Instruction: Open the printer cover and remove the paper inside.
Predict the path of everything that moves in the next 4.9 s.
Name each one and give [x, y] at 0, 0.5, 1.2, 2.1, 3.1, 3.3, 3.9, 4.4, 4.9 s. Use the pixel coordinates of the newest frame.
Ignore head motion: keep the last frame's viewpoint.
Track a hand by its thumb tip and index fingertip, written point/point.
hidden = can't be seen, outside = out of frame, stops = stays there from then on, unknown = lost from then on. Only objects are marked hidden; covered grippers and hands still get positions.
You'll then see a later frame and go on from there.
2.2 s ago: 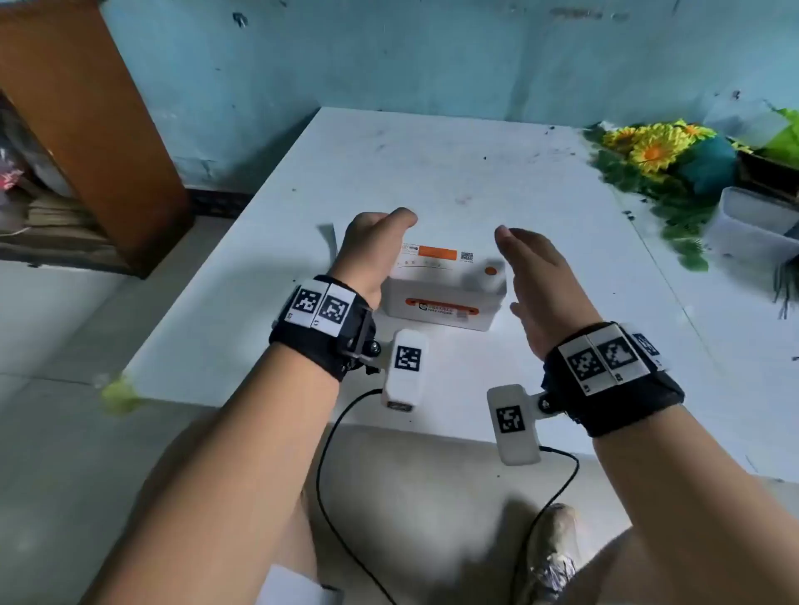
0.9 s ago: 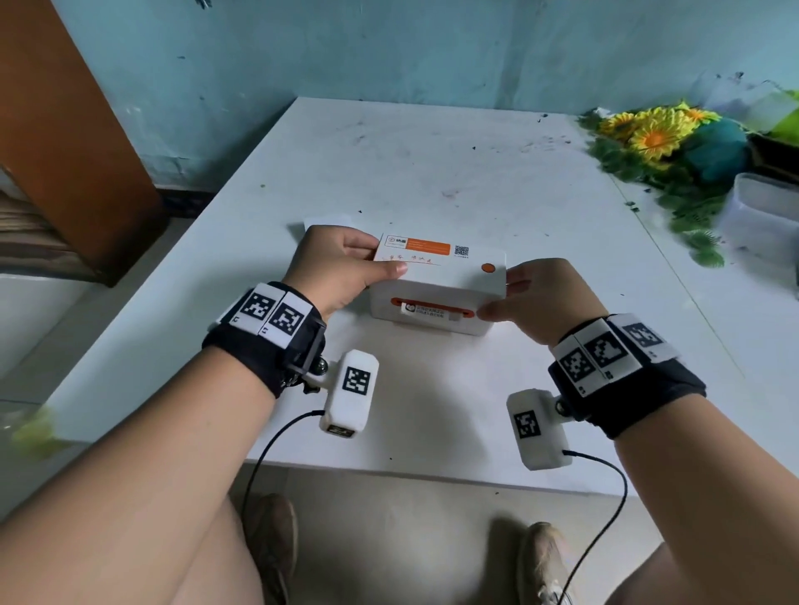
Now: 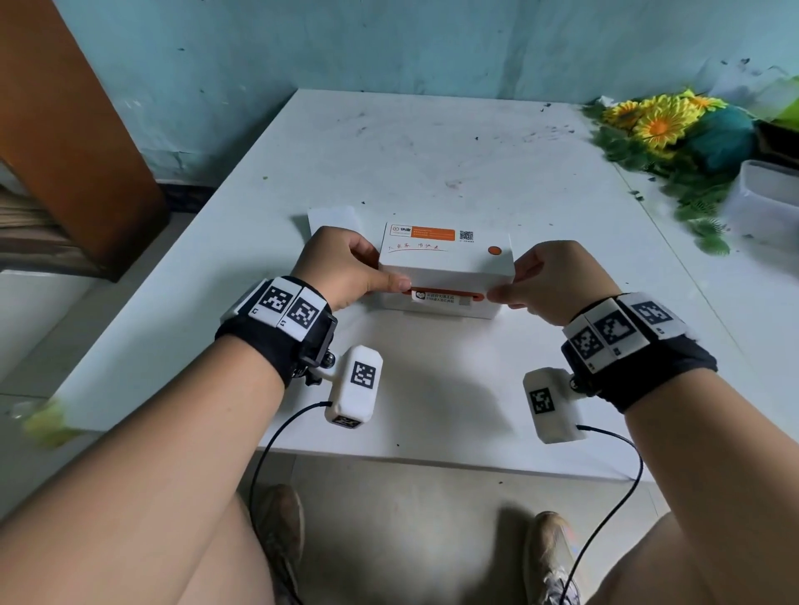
white and orange label printer: [446, 267] [444, 267] [430, 268] [427, 268] [424, 276] [425, 273] [428, 261] stops
left hand: [412, 291]/[380, 273] [412, 287]/[374, 269] [390, 289]/[366, 273] [382, 271]/[364, 268] [390, 214]/[363, 246] [391, 201]/[360, 237] [388, 203]/[369, 219] [394, 260]/[367, 232] [372, 271]/[369, 242]
right hand: [489, 295]/[513, 285] [485, 294]/[509, 283] [474, 293]/[495, 284] [471, 283]/[493, 278] [480, 239]/[493, 255] [482, 228]/[490, 246] [481, 203]/[490, 235] [486, 203]/[485, 244] [485, 190]/[477, 240]

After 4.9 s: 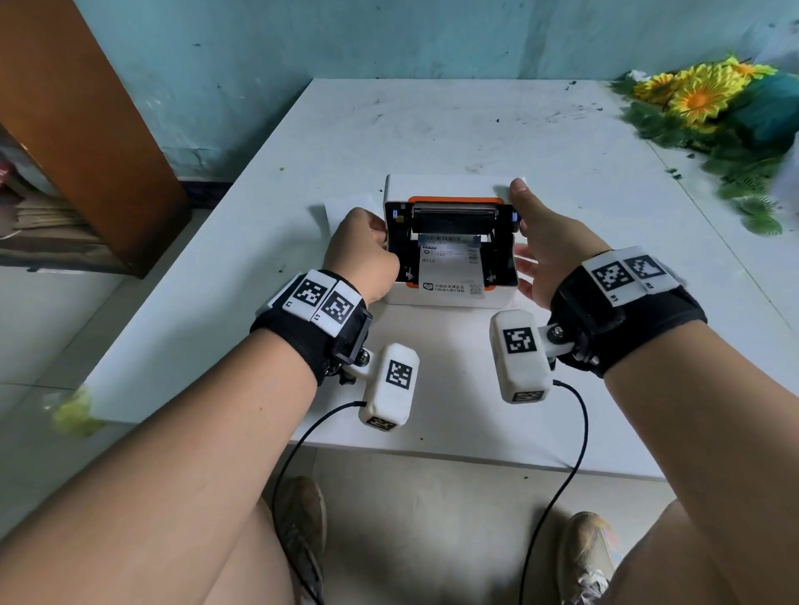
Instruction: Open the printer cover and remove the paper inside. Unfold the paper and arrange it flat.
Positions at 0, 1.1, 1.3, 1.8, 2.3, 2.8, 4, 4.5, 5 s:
white and orange label printer: [451, 243] [454, 243] [454, 243] [455, 244] [455, 245] [450, 263] [454, 255] stops
printed shipping label: [449, 267] [437, 261] [437, 261] [439, 263] [442, 267] [464, 258] [535, 228] [552, 267] [538, 268]
left hand: [391, 260]/[387, 230] [400, 218]/[391, 213] [399, 216]/[391, 210] [397, 213]/[389, 208] [399, 219]/[389, 212] [426, 213]/[388, 217] [431, 255]/[405, 229] [431, 226]/[412, 208] [415, 242]/[404, 232]
right hand: [511, 168]/[502, 224] [467, 274]/[440, 267] [455, 274]/[437, 270] [463, 273]/[448, 274] [467, 282]/[455, 290] [504, 235]/[507, 262] [556, 223]/[561, 253] [572, 274]/[575, 289] [534, 226]/[520, 208]

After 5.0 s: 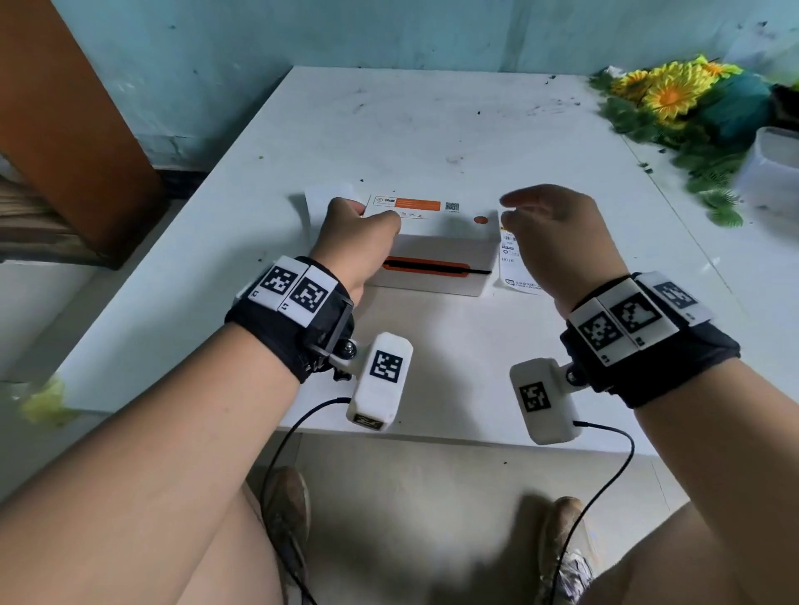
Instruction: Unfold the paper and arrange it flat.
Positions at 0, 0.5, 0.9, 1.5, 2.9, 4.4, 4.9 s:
white and orange label printer: [432, 244] [388, 258] [438, 223] [471, 232] stops
folded white paper strip: [325, 202] [325, 202] [325, 202] [325, 202] [332, 206] [310, 205] [305, 213]
left hand: [394, 230]/[383, 220] [352, 218]/[367, 217] [311, 181]/[330, 205] [362, 280]/[352, 253] [316, 217]/[325, 201] [335, 239]/[314, 234] [331, 217]/[312, 207]
right hand: [508, 215]/[496, 197] [370, 208]/[356, 203] [347, 199]/[337, 205] [344, 246]/[347, 228] [356, 261]/[360, 235] [360, 246]/[359, 238] [348, 252]/[368, 244]

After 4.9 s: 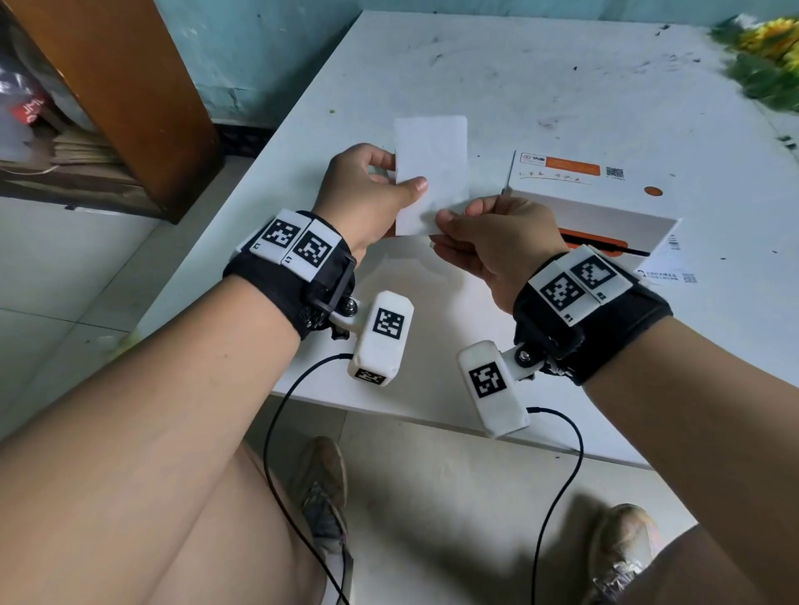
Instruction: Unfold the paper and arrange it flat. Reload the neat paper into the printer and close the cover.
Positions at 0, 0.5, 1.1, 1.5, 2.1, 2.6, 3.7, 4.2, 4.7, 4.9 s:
white and orange label printer: [593, 210] [593, 210] [593, 210] [593, 210] [593, 210] [593, 210] [556, 230] [527, 269] [525, 250] [525, 250]
folded white paper strip: [431, 173] [423, 188] [426, 160] [414, 175] [426, 216] [424, 220] [445, 200] [428, 181] [431, 152] [433, 148]
left hand: [420, 181]/[400, 168] [409, 172]/[402, 133] [421, 155]/[406, 171] [414, 176]/[408, 165] [394, 190]/[403, 174] [418, 201]/[418, 192] [430, 200]/[427, 190] [410, 196]/[410, 187] [428, 207]/[433, 196] [430, 206]/[444, 193]
right hand: [439, 223]/[467, 215] [435, 232]/[466, 227] [443, 227]/[451, 212] [434, 174]/[441, 166] [438, 237]/[440, 232] [433, 240]/[444, 233] [560, 252]/[600, 174] [543, 248]/[567, 200] [577, 162]/[559, 186] [578, 162]/[556, 185]

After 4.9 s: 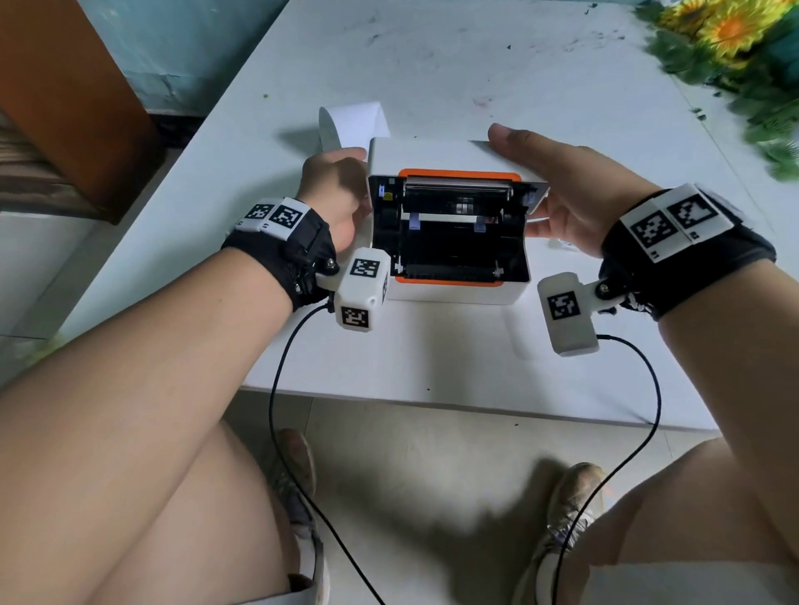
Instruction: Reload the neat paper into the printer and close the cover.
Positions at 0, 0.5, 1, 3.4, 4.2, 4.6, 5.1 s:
folded white paper strip: [355, 127] [381, 123] [391, 122] [396, 110] [355, 125] [354, 128] [363, 114]
left hand: [365, 187]/[380, 174] [399, 170]/[419, 164] [392, 166]/[426, 174] [432, 132]/[418, 162] [421, 135]/[422, 147] [417, 140]/[420, 159] [416, 138]/[421, 156]
right hand: [489, 135]/[478, 159] [482, 140]/[471, 156] [490, 129]/[468, 148] [523, 136]/[497, 157] [528, 111]/[452, 169] [524, 122]/[466, 167] [527, 119]/[451, 171]

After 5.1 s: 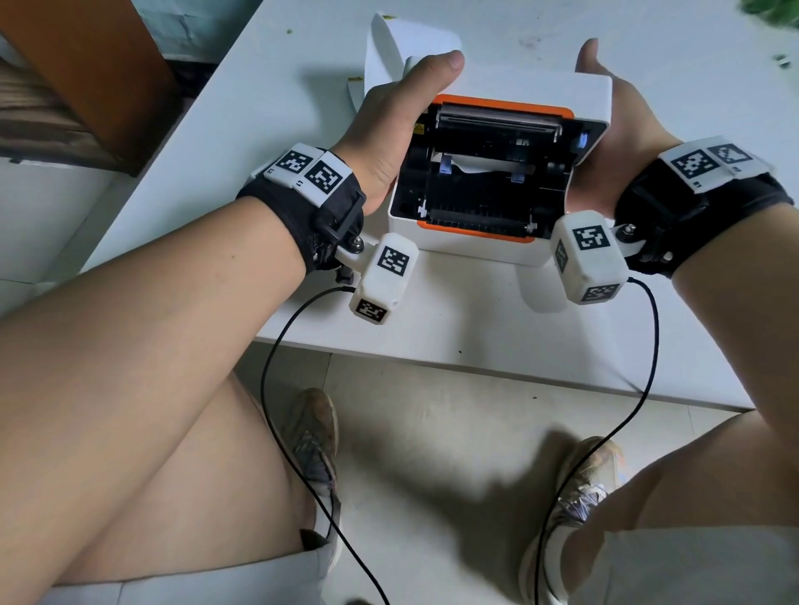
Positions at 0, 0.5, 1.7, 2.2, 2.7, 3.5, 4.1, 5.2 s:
folded white paper strip: [402, 42] [416, 35] [437, 34] [417, 36] [408, 39] [409, 44] [414, 48] [380, 68]
left hand: [464, 68]/[464, 97] [465, 69]/[471, 105] [463, 55]/[461, 82] [452, 64]/[467, 87] [456, 63]/[458, 90] [451, 57]/[461, 94] [448, 71]/[450, 110] [448, 61]/[464, 100]
right hand: [595, 49]/[497, 114] [600, 41]/[504, 108] [589, 53]/[516, 116] [591, 52]/[515, 115] [593, 59]/[509, 119] [583, 61]/[508, 123] [570, 74]/[509, 124] [559, 108]/[507, 127]

